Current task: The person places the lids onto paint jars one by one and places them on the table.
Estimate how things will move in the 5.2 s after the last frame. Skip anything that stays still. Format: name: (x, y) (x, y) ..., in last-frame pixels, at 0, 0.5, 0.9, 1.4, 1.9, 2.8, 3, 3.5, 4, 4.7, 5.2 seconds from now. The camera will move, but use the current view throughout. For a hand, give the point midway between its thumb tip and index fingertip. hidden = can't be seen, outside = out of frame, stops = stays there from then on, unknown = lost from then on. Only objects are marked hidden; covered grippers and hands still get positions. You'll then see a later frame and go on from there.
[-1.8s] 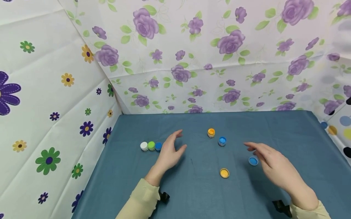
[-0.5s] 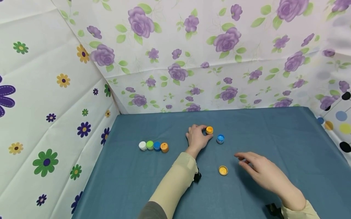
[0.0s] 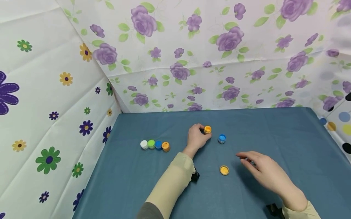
yellow paint jar: (207, 130) (200, 131) (193, 141) (190, 144) (189, 144) (197, 149) (197, 149) (196, 150) (195, 151) stops
yellow jar lid: (224, 170) (224, 170) (224, 170) (224, 170) (224, 170) (215, 147) (210, 145) (204, 147) (202, 150) stops
left hand: (205, 131) (200, 132) (192, 140) (188, 145) (187, 143) (195, 149) (195, 149) (195, 149) (195, 151) stops
right hand: (235, 156) (235, 153) (227, 163) (219, 169) (218, 171) (211, 147) (205, 144) (200, 146) (199, 149) stops

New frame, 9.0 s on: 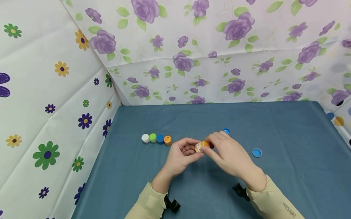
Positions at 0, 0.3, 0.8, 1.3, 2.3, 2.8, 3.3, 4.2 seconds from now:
yellow paint jar: (199, 147) (198, 148) (199, 149) (198, 148) (176, 140) stops
yellow jar lid: (206, 144) (205, 144) (206, 145) (204, 144) (176, 138) stops
left hand: (199, 148) (198, 148) (200, 150) (200, 148) (177, 139) (177, 139) (188, 132) (218, 133)
right hand: (201, 148) (200, 147) (201, 148) (200, 147) (226, 143) (237, 138) (242, 137) (254, 138)

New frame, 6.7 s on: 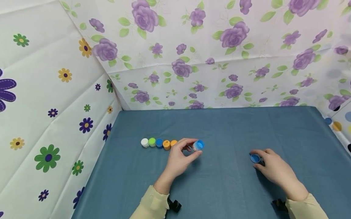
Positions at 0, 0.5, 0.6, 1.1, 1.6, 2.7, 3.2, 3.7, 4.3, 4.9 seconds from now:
light blue paint jar: (198, 145) (198, 145) (198, 146) (201, 148) (202, 149) (202, 151) (203, 152) (204, 155) (201, 152) (204, 155)
light blue jar lid: (255, 158) (249, 154) (245, 154) (219, 145) (210, 146) (209, 151) (209, 151) (210, 155) (208, 152) (210, 156)
left hand: (198, 145) (197, 145) (197, 146) (200, 148) (202, 149) (202, 151) (203, 152) (205, 154) (201, 151) (204, 154)
right hand: (247, 159) (241, 151) (235, 148) (214, 146) (205, 144) (205, 150) (206, 153) (208, 152) (205, 151) (208, 153)

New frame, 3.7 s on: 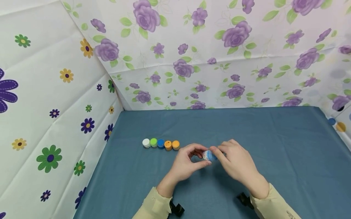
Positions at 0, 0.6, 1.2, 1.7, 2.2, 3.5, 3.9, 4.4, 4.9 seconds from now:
light blue paint jar: (206, 156) (203, 153) (206, 156) (203, 152) (204, 153) (202, 154) (201, 152) (202, 152) (192, 146)
light blue jar lid: (212, 156) (210, 153) (212, 157) (209, 152) (211, 151) (209, 153) (207, 150) (208, 151) (194, 145)
left hand: (207, 155) (203, 152) (206, 155) (203, 152) (204, 153) (202, 154) (201, 154) (202, 152) (193, 144)
right hand: (210, 153) (207, 152) (210, 154) (209, 150) (207, 153) (204, 153) (202, 150) (203, 150) (216, 137)

